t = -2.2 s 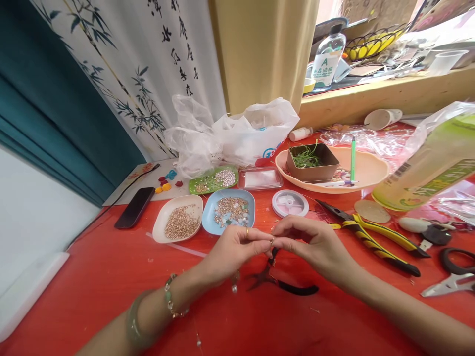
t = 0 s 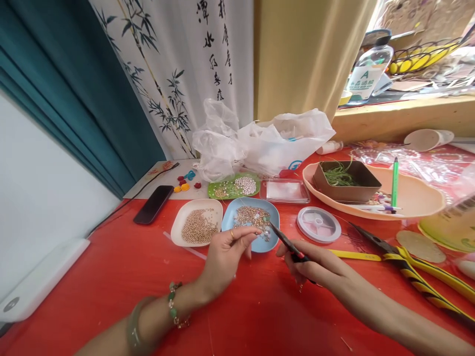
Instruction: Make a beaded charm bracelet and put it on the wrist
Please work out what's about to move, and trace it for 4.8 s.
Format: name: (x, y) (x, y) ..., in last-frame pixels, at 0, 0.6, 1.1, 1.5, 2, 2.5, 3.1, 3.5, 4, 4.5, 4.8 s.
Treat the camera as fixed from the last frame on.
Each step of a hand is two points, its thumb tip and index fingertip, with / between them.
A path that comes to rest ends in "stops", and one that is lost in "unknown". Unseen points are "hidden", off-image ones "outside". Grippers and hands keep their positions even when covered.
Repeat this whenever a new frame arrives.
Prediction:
black-handled needle-nose pliers: (294, 251) (288, 254) (288, 251) (292, 262) (295, 264) (291, 258) (295, 257) (292, 260) stops
multicolored beaded bracelet: (248, 251) (249, 252) (242, 274) (238, 278) (238, 280) (236, 279) (232, 278) (250, 260) (253, 262) (251, 272) (251, 267)
left hand: (254, 232)/(261, 234) (255, 237)/(262, 236) (255, 238)/(265, 251) (255, 231)/(261, 231) (256, 234)/(262, 231) (255, 235)/(263, 237) (256, 235)/(252, 233) (260, 246)/(265, 241) (262, 252)/(264, 251) (264, 255)/(264, 257) (265, 254)/(266, 252)
right hand: (295, 263)/(284, 264) (292, 262)/(270, 251) (298, 257)/(284, 238) (294, 255)/(278, 269) (296, 256)/(285, 278) (289, 260)/(287, 279) (292, 264)/(288, 274) (299, 267)/(287, 266) (303, 270)/(286, 254) (304, 266)/(288, 256) (304, 267)/(285, 252)

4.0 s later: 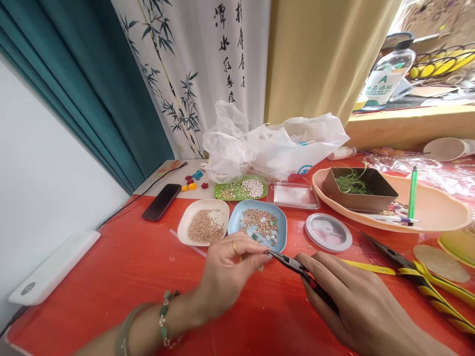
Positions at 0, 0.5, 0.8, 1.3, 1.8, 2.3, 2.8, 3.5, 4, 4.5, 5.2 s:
black-handled needle-nose pliers: (301, 271) (301, 271) (303, 270) (305, 262) (304, 263) (303, 265) (303, 270) (303, 255) (293, 300) (304, 309) (304, 309)
multicolored beaded bracelet: (260, 266) (259, 277) (258, 272) hidden hidden hidden (253, 269) (256, 260) (260, 268) (280, 325) (283, 327)
left hand: (270, 257)/(272, 256) (272, 260)/(272, 262) (273, 259)/(275, 257) (263, 249)/(272, 246) (263, 251)/(274, 247) (263, 250)/(274, 247) (265, 251)/(270, 252) (264, 246)/(267, 241) (265, 244)/(268, 240) (281, 282)/(283, 277) (254, 243)/(260, 247)
right hand: (312, 279)/(294, 261) (314, 275)/(296, 263) (313, 275)/(293, 258) (315, 270)/(296, 251) (316, 270)/(297, 259) (315, 273)/(299, 267) (313, 278)/(298, 272) (313, 268)/(297, 256) (294, 309)/(301, 302) (295, 295)/(290, 308) (309, 286)/(301, 296)

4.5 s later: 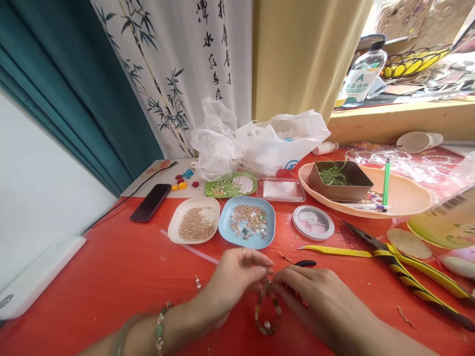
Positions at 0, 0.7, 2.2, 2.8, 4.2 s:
small gold jewelry pin: hidden hidden (286, 234) (288, 245) (290, 253)
left hand: (269, 270)/(271, 265) (244, 237)/(250, 240) (289, 234)/(281, 233) (286, 243)/(285, 245) (275, 265)/(272, 263)
right hand: (282, 281)/(278, 294) (296, 273)/(289, 282) (286, 240)/(282, 237) (286, 248)/(285, 257) (296, 257)/(297, 268)

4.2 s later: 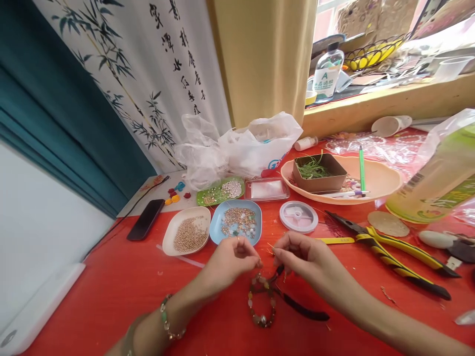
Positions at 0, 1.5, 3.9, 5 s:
small gold jewelry pin: (271, 248) (269, 267) (269, 252) (284, 240)
left hand: (260, 263)/(257, 261) (265, 268)/(263, 265) (220, 219)/(225, 221) (234, 227)/(238, 230)
right hand: (276, 252)/(277, 262) (279, 274)/(279, 288) (270, 255)/(277, 270) (287, 232)/(291, 245)

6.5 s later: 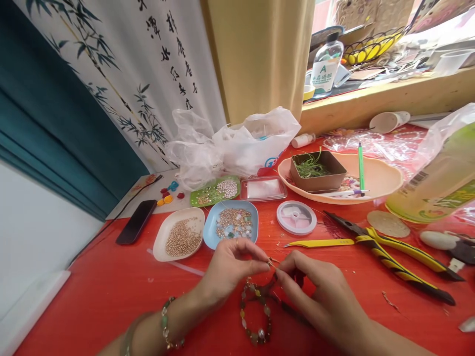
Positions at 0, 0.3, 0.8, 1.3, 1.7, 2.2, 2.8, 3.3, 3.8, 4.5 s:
multicolored beaded bracelet: (255, 313) (255, 313) (255, 313) (255, 313) (255, 313) (251, 306) (249, 298) (242, 288) (242, 279) (239, 272)
left hand: (275, 269)/(265, 262) (274, 268)/(266, 263) (274, 273)/(267, 264) (266, 276)/(263, 260) (251, 280)/(257, 277) (238, 283)/(247, 286) (248, 288)/(260, 271) (257, 279)/(260, 272) (262, 269)/(255, 261) (261, 271)/(258, 265)
right hand: (282, 271)/(281, 287) (283, 273)/(281, 287) (280, 275)/(278, 291) (274, 277)/(261, 279) (279, 269)/(270, 274) (273, 273)/(272, 281) (273, 276)/(277, 276) (268, 286)/(273, 285) (266, 288)/(274, 288) (266, 285)/(270, 285)

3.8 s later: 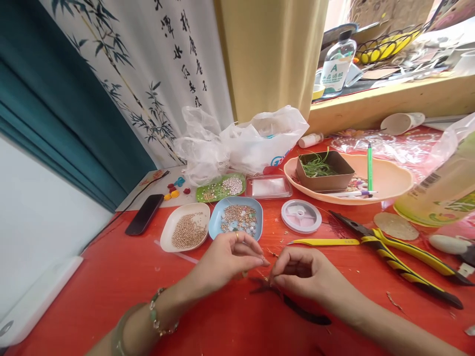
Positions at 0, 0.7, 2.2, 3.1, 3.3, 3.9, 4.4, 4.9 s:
black-handled needle-nose pliers: (285, 296) (285, 296) (285, 296) (285, 296) (285, 296) (285, 296) (285, 296) (278, 277)
multicolored beaded bracelet: (246, 271) (243, 265) (263, 274) (266, 276) (266, 280) (266, 283) (246, 270) (239, 260)
left hand: (266, 262)/(259, 255) (265, 264)/(262, 259) (266, 263)/(266, 258) (273, 267)/(277, 264) (275, 269)/(278, 265) (276, 272)/(279, 269) (263, 246)/(263, 250) (246, 229)/(246, 232)
right hand: (270, 280)/(277, 281) (270, 277)/(273, 277) (271, 274)/(268, 278) (278, 268)/(283, 266) (278, 268)/(282, 278) (287, 270)/(276, 273) (281, 264)/(269, 253) (296, 286)/(272, 267)

